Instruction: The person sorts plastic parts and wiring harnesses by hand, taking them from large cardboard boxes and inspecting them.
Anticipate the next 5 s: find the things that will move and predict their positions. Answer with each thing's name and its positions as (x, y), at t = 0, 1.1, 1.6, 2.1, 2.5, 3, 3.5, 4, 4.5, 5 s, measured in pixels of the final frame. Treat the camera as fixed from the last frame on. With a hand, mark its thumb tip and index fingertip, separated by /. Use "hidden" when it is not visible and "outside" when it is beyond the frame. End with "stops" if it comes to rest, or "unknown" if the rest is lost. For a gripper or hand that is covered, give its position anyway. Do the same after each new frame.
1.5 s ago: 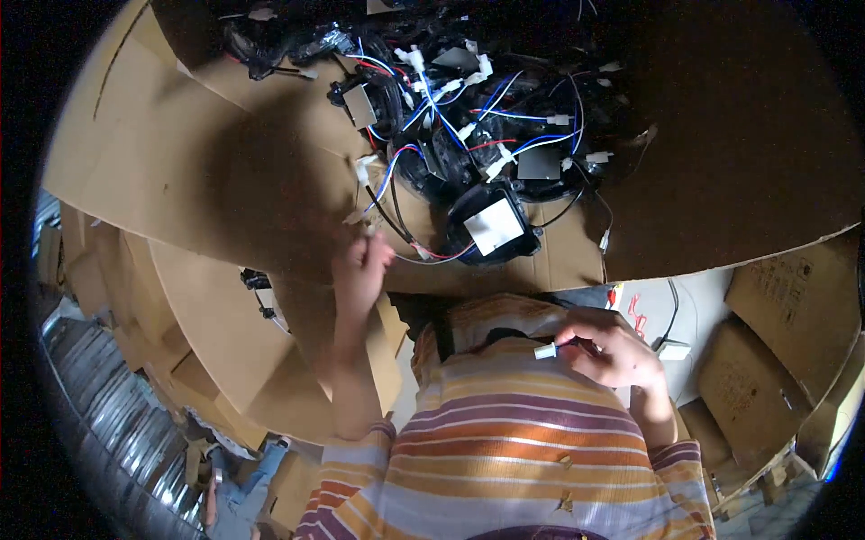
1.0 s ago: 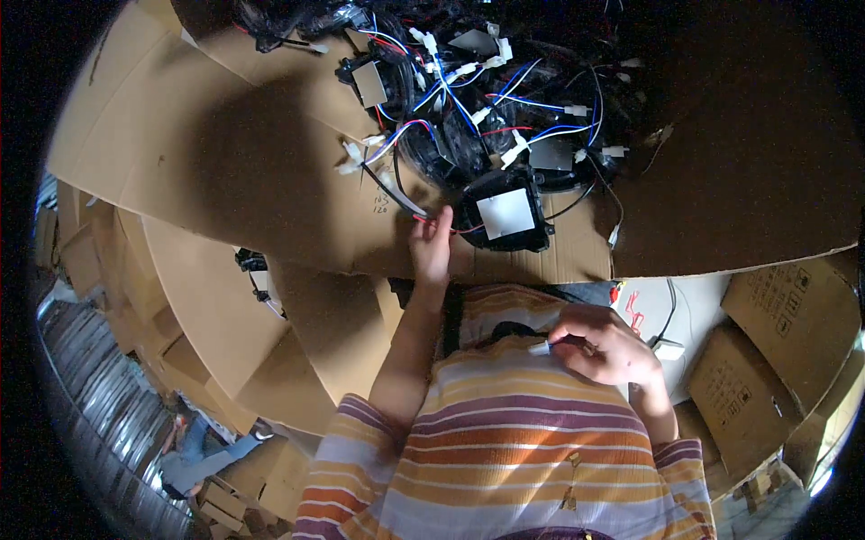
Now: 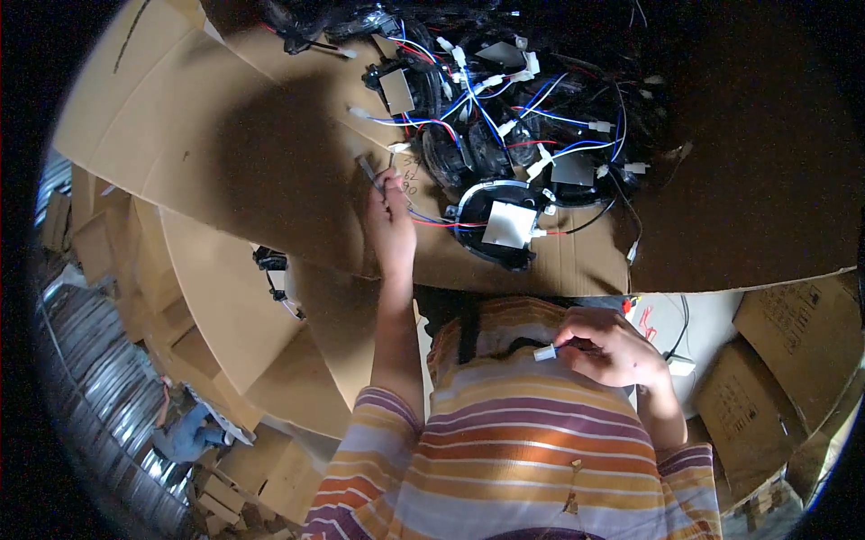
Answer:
white test plug with wires: (545, 354) (544, 342) (570, 314) (576, 305) (617, 333) (610, 352) (614, 344) (630, 345) (589, 358) (559, 363)
black lamp with wiring harness: (500, 223) (508, 221) (530, 234) (538, 232) (533, 234) (550, 241) (523, 242) (370, 302) (271, 273) hidden
black lamp with wiring harness: (445, 155) (445, 155) (445, 155) (445, 155) (445, 155) (445, 155) (445, 155) (445, 155) (445, 155) (465, 165)
left hand: (399, 183)/(399, 172) (457, 212)/(484, 204) (510, 302)/(517, 314) (531, 302)/(532, 315) (522, 305)/(538, 296) (519, 318)/(527, 320) (537, 338)/(542, 337) (206, 447)/(217, 448) (239, 284)/(241, 275) (478, 141)/(471, 144)
right hand: (573, 358)/(563, 348) (572, 349)/(563, 341) (593, 322)/(587, 309) (599, 317)/(598, 306) (632, 338)/(630, 325) (625, 356)/(628, 344) (626, 348)/(630, 339) (640, 349)/(642, 338) (602, 363)/(601, 356) (578, 366)/(574, 357)

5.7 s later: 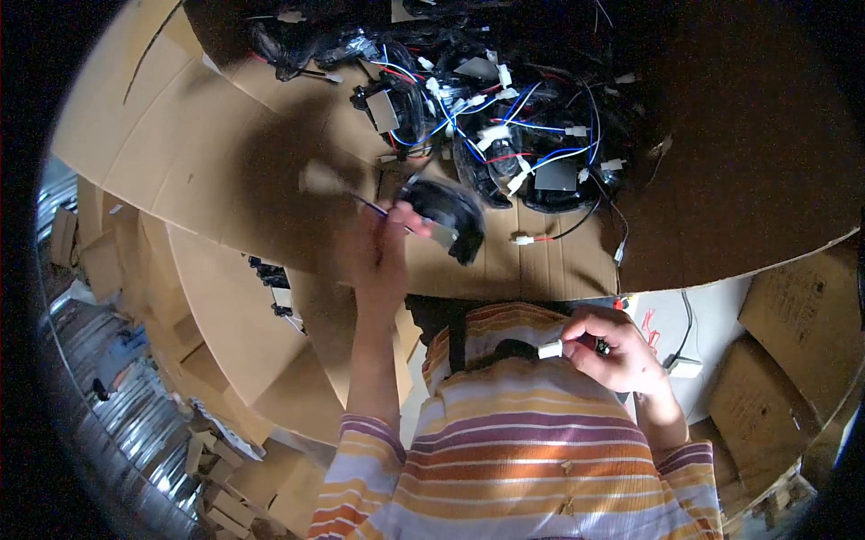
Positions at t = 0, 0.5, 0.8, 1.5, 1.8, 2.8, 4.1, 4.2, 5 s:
white test plug with wires: (550, 348) (533, 343) (549, 336) (587, 324) (617, 352) (587, 353) (560, 355) (565, 356) (541, 346)
black lamp with wiring harness: (443, 216) (471, 222) (460, 224) (500, 234) (507, 241) (521, 263) hidden hidden hidden
black lamp with wiring harness: (391, 109) (391, 109) (391, 109) (391, 109) (391, 109) (391, 109) (391, 109) (391, 109) (446, 210)
left hand: (399, 212)/(411, 207) (480, 268)/(484, 213) (506, 295)/(536, 247) (516, 306)/(536, 281) (504, 314)/(520, 295) (498, 329)/(481, 349) (392, 188)/(391, 167) (402, 160)/(405, 145) (423, 189)/(430, 189)
right hand: (567, 353)/(562, 342) (554, 349)/(553, 344) (570, 341)/(570, 330) (609, 335)/(612, 323) (633, 359)/(634, 349) (603, 359)/(613, 348) (580, 358)/(580, 350) (583, 359)/(584, 351) (562, 351)/(560, 343)

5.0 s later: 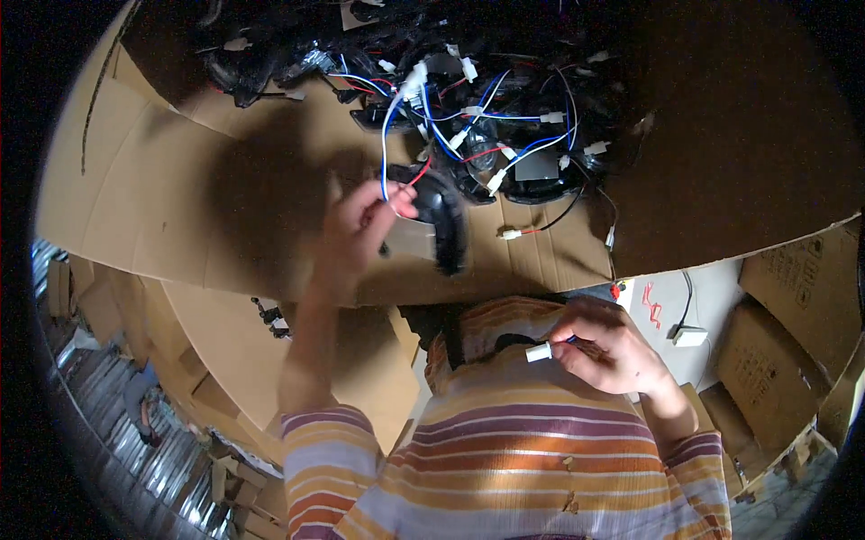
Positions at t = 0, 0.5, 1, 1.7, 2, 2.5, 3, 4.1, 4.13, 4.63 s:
white test plug with wires: (538, 352) (524, 376) (549, 343) (554, 300) (600, 343) (600, 346) (618, 340) (563, 358) (562, 358) (554, 351)
black lamp with wiring harness: (422, 223) (456, 253) (483, 237) (491, 241) (506, 253) (513, 259) (333, 332) (279, 334) stops
left hand: (395, 204)/(402, 203) (466, 258)/(483, 233) (493, 297)/(518, 257) (499, 292)/(516, 261) (505, 321)/(516, 306) (495, 330)/(505, 324) (199, 452)/(197, 438) (464, 157)/(430, 141) (464, 149)/(435, 135) (451, 168)/(463, 169)
right hand: (561, 355)/(557, 347) (547, 377)/(543, 366) (569, 350)/(571, 342) (578, 313)/(576, 306) (614, 347)/(615, 338) (621, 349)/(624, 342) (635, 344)/(636, 335) (584, 359)/(585, 352) (584, 360)/(584, 352) (573, 355)/(573, 347)

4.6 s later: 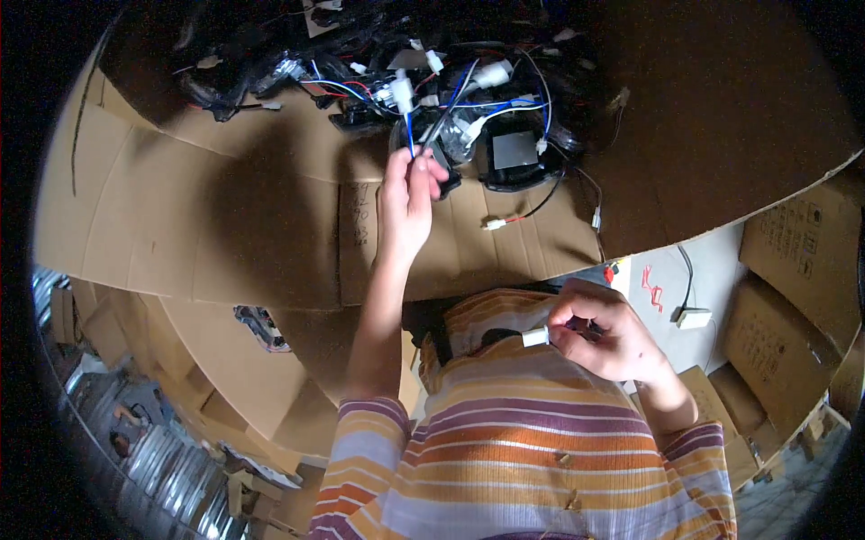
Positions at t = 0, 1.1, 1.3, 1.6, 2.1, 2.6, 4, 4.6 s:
white test plug with wires: (535, 336) (529, 288) (520, 286) (570, 311) (558, 328) (569, 318) (550, 355) (557, 364)
black lamp with wiring harness: (427, 162) (439, 238) (460, 238) (471, 228) (459, 238) (464, 239) (267, 328) (267, 328)
left hand: (422, 160)/(435, 160) (465, 283)/(478, 264) (469, 281)/(481, 258) (472, 295)/(481, 284) (466, 297)/(470, 287) (460, 297)/(464, 284) (266, 326)/(252, 311) (530, 158)/(526, 159)
right hand: (557, 339)/(555, 331) (545, 300)/(550, 293) (545, 296)/(550, 290) (591, 315)/(591, 310) (580, 334)/(582, 321) (591, 326)/(593, 320) (581, 356)/(573, 349) (579, 367)/(575, 358)

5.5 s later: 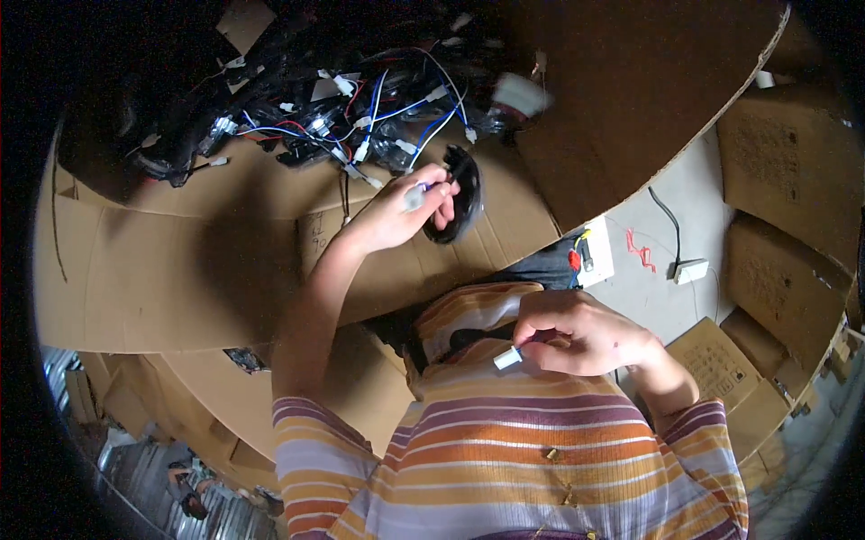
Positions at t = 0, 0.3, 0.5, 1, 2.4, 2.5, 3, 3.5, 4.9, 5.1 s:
white test plug with wires: (507, 359) (497, 346) (486, 320) (475, 287) (515, 310) (514, 300) (552, 296) (516, 321) (516, 310) (515, 308)
black lamp with wiring harness: (456, 197) (399, 223) (382, 238) (411, 213) (403, 236) (404, 237) (307, 358) (246, 361) hidden hidden
left hand: (446, 192)/(454, 193) (453, 254)/(452, 191) (441, 270)/(448, 215) (431, 274)/(447, 229) (422, 301)/(427, 295) (427, 308)/(432, 302) (194, 480)/(192, 474) (210, 377)/(211, 370) (386, 78)/(387, 71) (375, 76)/(381, 70)
right hand: (531, 351)/(523, 347) (524, 343)/(518, 334) (511, 320)/(510, 314) (498, 293)/(498, 289) (542, 307)/(540, 301) (538, 301)/(540, 295) (573, 297)/(568, 293) (542, 318)/(538, 312) (543, 309)/(536, 301) (542, 307)/(534, 300)

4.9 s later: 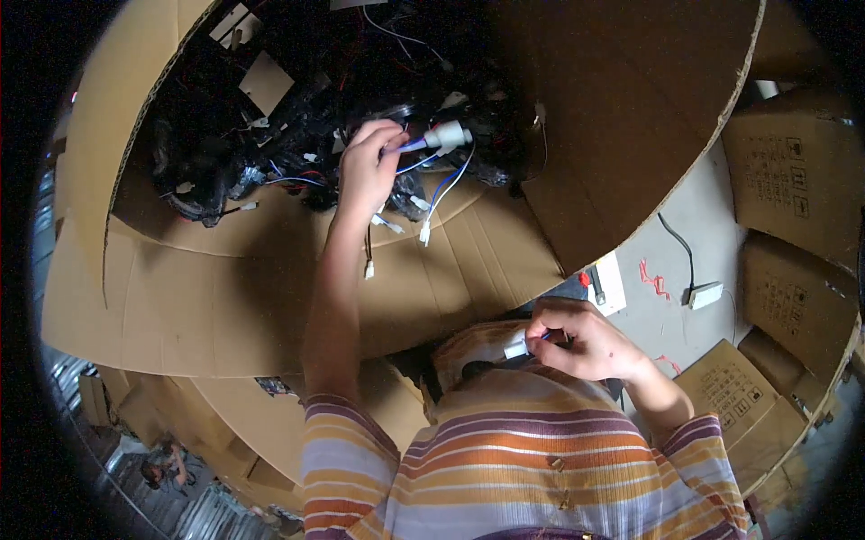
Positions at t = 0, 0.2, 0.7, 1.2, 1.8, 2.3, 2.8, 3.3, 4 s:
white test plug with wires: (516, 348) (515, 347) (520, 325) (526, 331) (528, 320) (522, 319) (511, 351) (497, 359) (498, 347)
black lamp with wiring harness: (389, 128) (393, 126) (385, 114) (361, 89) (390, 126) (434, 202) (411, 241) (425, 290) (424, 288)
left hand: (401, 138)/(402, 131) (391, 137)/(396, 130) (414, 113)/(407, 103) (400, 86)/(408, 96) (397, 121)/(405, 146) (461, 270)/(461, 257) (372, 248)/(383, 219) (438, 341)/(444, 338) (453, 353)/(449, 352)
right hand: (540, 347)/(534, 341) (539, 346)/(533, 340) (543, 326)/(540, 320) (550, 331)/(545, 324) (550, 322)/(545, 317) (544, 317)/(538, 310) (535, 350)/(532, 343) (517, 358)/(513, 351) (518, 348)/(517, 339)

